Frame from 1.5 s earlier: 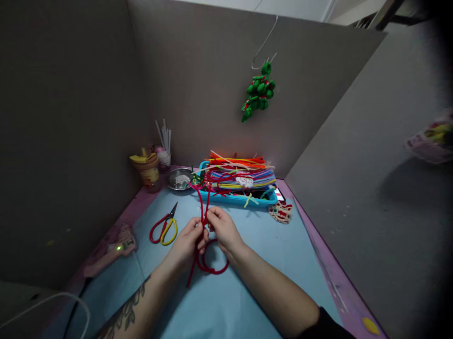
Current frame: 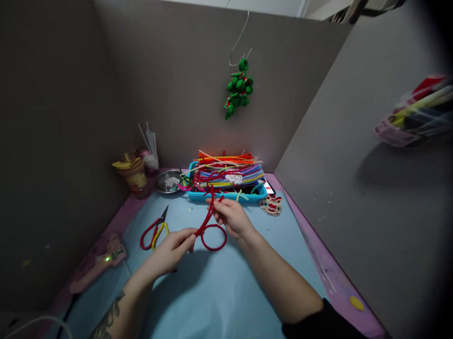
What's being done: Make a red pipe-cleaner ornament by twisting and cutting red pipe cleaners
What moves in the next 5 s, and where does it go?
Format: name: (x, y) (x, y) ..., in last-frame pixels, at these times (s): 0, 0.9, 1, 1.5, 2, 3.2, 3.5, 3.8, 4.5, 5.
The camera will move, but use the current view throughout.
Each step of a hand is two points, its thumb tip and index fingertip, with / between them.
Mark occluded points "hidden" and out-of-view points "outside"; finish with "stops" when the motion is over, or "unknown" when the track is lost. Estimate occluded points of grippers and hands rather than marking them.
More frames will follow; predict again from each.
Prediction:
red pipe-cleaner bundle: (200, 229) (192, 231) (191, 233) (192, 229) (191, 230) (186, 231) (193, 222) (177, 232) (192, 243) (192, 239)
left hand: (198, 236)/(198, 249) (197, 238)/(198, 232) (198, 238)/(198, 235) (192, 236)/(196, 231) (191, 237)/(197, 234) (186, 232)/(188, 229) (188, 226)/(196, 223) (164, 215)/(164, 212) (188, 223)/(192, 230) (190, 224)/(197, 222)
right hand: (212, 201)/(209, 206) (197, 216)/(197, 217) (195, 218)/(195, 220) (201, 212)/(196, 220) (200, 216)/(201, 208) (195, 224)/(195, 223) (203, 226)/(202, 224) (197, 245)/(193, 241) (192, 241)/(194, 237) (191, 235)/(189, 236)

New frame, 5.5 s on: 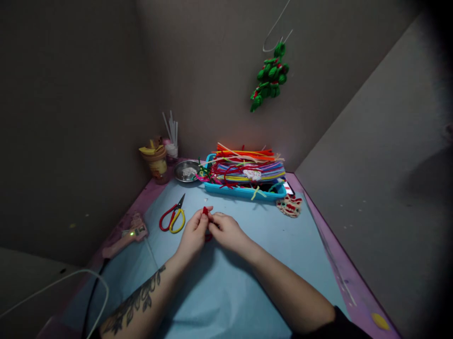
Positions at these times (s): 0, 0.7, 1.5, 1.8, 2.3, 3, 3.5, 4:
red pipe-cleaner bundle: (207, 220) (212, 220) (209, 236) (210, 234) (209, 235) (215, 218) (218, 204) (218, 205)
left hand: (208, 212)/(214, 211) (214, 220)/(217, 227) (215, 216)/(216, 226) (217, 218)/(216, 231) (214, 216)/(215, 228) (215, 223)/(218, 215) (204, 212)/(194, 206) (203, 208)/(201, 204)
right hand: (210, 223)/(203, 227) (216, 215)/(213, 214) (219, 213)/(212, 208) (216, 214)/(216, 220) (220, 213)/(212, 207) (222, 209)/(221, 212) (243, 190)/(242, 194) (238, 193)/(237, 197)

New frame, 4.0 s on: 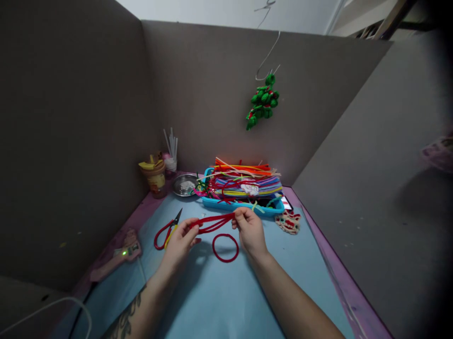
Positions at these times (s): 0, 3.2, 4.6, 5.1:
red and yellow scissors: (168, 231) (168, 231) hidden (218, 249)
red pipe-cleaner bundle: (216, 222) (192, 232) (168, 225) (185, 224)
left hand: (201, 225)/(199, 221) (188, 221)/(192, 225) (171, 217)/(178, 217) (191, 221)/(200, 220)
right hand: (236, 210)/(235, 214) (203, 237)/(208, 242) unknown

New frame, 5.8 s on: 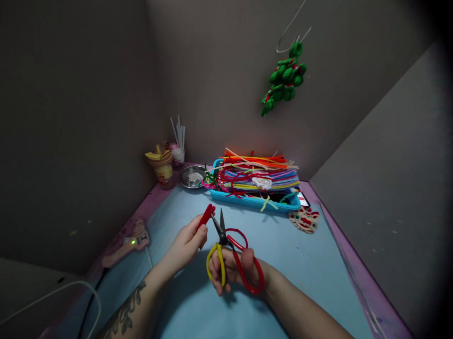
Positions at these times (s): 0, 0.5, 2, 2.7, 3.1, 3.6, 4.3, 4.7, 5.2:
red and yellow scissors: (229, 252) (232, 249) (237, 252) (238, 249) (257, 230) (250, 223) (230, 227) (224, 219) (194, 215)
red pipe-cleaner bundle: (203, 221) (209, 232) (206, 222) (210, 231) (206, 227) (196, 223) (186, 218) (169, 205) (170, 201)
left hand: (208, 224)/(212, 215) (213, 237)/(220, 234) (210, 229)/(214, 229) (213, 238)/(221, 234) (208, 232)/(217, 223) unknown
right hand: (253, 249)/(219, 269) (259, 244)/(223, 266) (270, 249)/(226, 273) (264, 235)/(233, 267) (269, 226)/(252, 244) (235, 230)/(238, 224) (231, 235)/(231, 234) (223, 227)/(227, 229) (186, 259)/(184, 237)

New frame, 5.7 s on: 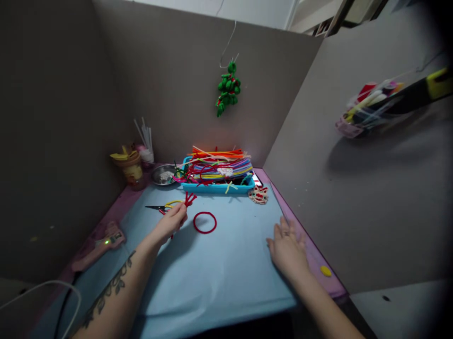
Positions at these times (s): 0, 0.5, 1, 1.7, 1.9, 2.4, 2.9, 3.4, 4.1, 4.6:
red pipe-cleaner bundle: (184, 210) (208, 210) (217, 219) (208, 214) (205, 211) (213, 212) (214, 214) (215, 212) (209, 211) (204, 209)
short red pipe-cleaner piece: hidden hidden hidden (222, 209) (236, 208) (236, 200) stops
short red pipe-cleaner piece: hidden hidden hidden (221, 206) (238, 203) (241, 198) stops
left hand: (189, 204)/(190, 214) (212, 203)/(215, 211) (218, 214)/(219, 217) (214, 212)/(208, 214) (210, 208)/(206, 212) (216, 212)/(214, 218) (215, 217)/(215, 216) (219, 214)/(220, 218) (213, 209)/(212, 215) (208, 207)/(205, 213)
right hand: (270, 240)/(271, 225) (217, 205)/(217, 207) (218, 207)/(222, 214) (219, 207)/(221, 212) (230, 204)/(231, 207) (214, 214)/(215, 216) (218, 216)/(216, 218) (218, 213)/(219, 215) (216, 216)/(213, 217) (243, 203)/(242, 207)

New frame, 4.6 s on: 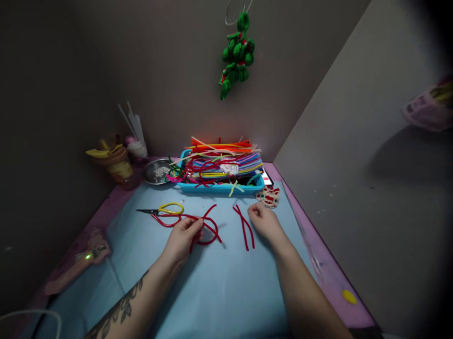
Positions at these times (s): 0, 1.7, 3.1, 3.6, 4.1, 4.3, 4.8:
red pipe-cleaner bundle: (201, 220) (212, 227) stops
short red pipe-cleaner piece: (243, 227) (212, 234) stops
right hand: (249, 211)/(247, 215) (214, 229)/(215, 235) (211, 229)/(212, 230) (212, 228)/(213, 231) stops

